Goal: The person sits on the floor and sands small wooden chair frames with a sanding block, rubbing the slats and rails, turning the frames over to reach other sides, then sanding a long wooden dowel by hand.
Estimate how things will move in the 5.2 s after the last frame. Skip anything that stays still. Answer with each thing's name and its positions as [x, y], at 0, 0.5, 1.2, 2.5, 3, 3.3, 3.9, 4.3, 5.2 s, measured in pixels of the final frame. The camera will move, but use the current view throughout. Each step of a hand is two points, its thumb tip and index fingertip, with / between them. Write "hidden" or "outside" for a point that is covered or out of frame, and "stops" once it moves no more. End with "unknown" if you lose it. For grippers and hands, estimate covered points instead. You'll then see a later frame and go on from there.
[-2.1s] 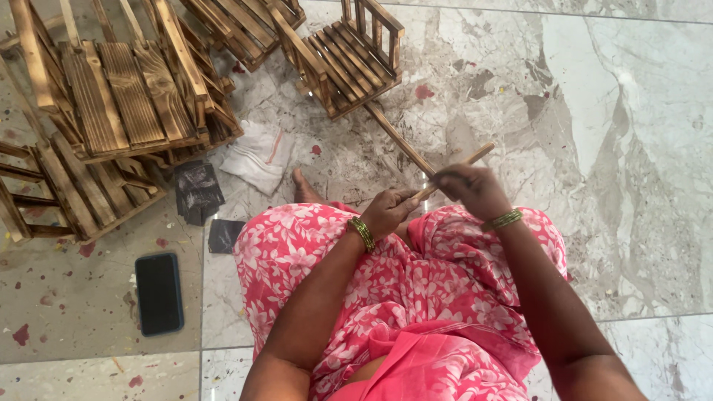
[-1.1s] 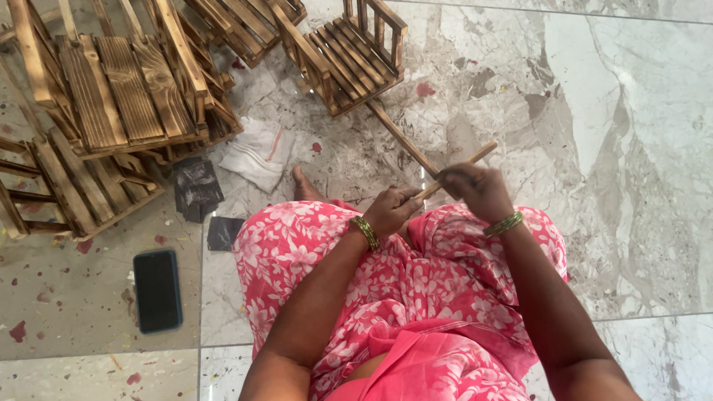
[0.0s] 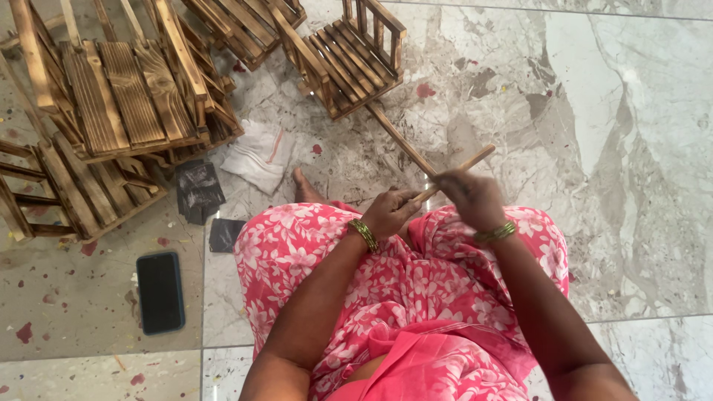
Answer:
dark folded sandpaper piece: [440, 179] [463, 163] [452, 196] [443, 199] [447, 204] [441, 203] [449, 205] [447, 205] [449, 212]
right hand: [449, 175]/[443, 174] [463, 166]/[458, 163] [467, 198]/[454, 198] [455, 206]/[442, 199] [457, 212]/[444, 203] [451, 211]/[438, 202] [460, 213]/[444, 201] [458, 215]/[443, 204] [455, 222]/[442, 208]

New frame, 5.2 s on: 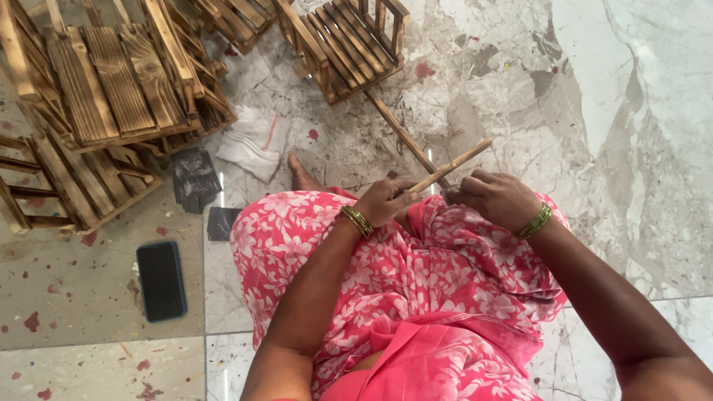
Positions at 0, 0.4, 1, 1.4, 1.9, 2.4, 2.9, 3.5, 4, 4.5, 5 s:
small slatted wooden frame with T-shaped pole: [350, 52] [350, 53] [350, 51] [351, 51] [371, 59] [389, 39] [408, 53] [450, 45] [450, 52] stops
dark folded sandpaper piece: [451, 196] [451, 197] [439, 196] [439, 195] [471, 162] [427, 159] [412, 155] [394, 143] [382, 154] [391, 139] [391, 141]
left hand: [413, 195]/[420, 185] [416, 196]/[421, 186] [414, 196]/[421, 184] [414, 195]/[421, 183] [399, 209]/[411, 194] [348, 151]/[342, 143] [365, 151]/[376, 159] [373, 121]/[379, 116] [357, 132]/[380, 159] [366, 141]/[385, 173] [366, 143]/[384, 174]
right hand: [457, 206]/[444, 192] [459, 209]/[445, 194] [452, 204]/[436, 195] [451, 210]/[437, 196] [472, 164]/[473, 160] [429, 161]/[431, 160] [411, 158]/[408, 152] [393, 145]/[391, 143] [383, 157]/[380, 156] [387, 147]/[387, 144] [386, 149]/[384, 146]

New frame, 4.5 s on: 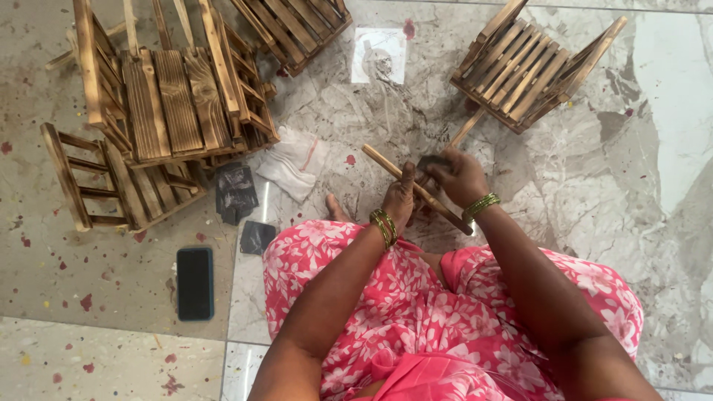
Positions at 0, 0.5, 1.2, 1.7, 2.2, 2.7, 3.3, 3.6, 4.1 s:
dark folded sandpaper piece: [433, 164] [433, 166] [439, 162] [429, 176] [436, 164] [433, 176] [449, 157] [448, 151] [470, 119]
left hand: [406, 165]/[422, 197] [406, 167]/[421, 198] [411, 167]/[422, 200] [411, 169]/[419, 201] [411, 165]/[420, 198] [413, 162]/[420, 195] [416, 164]/[422, 198] [420, 167]/[420, 200] [431, 168]/[428, 200]
right hand: [428, 172]/[429, 168] [426, 174]/[425, 170] [429, 166]/[426, 164] [427, 177]/[423, 175] [433, 169]/[428, 165] [434, 171]/[430, 167] [443, 161]/[439, 158] [449, 156]/[446, 150] [463, 127]/[461, 121]

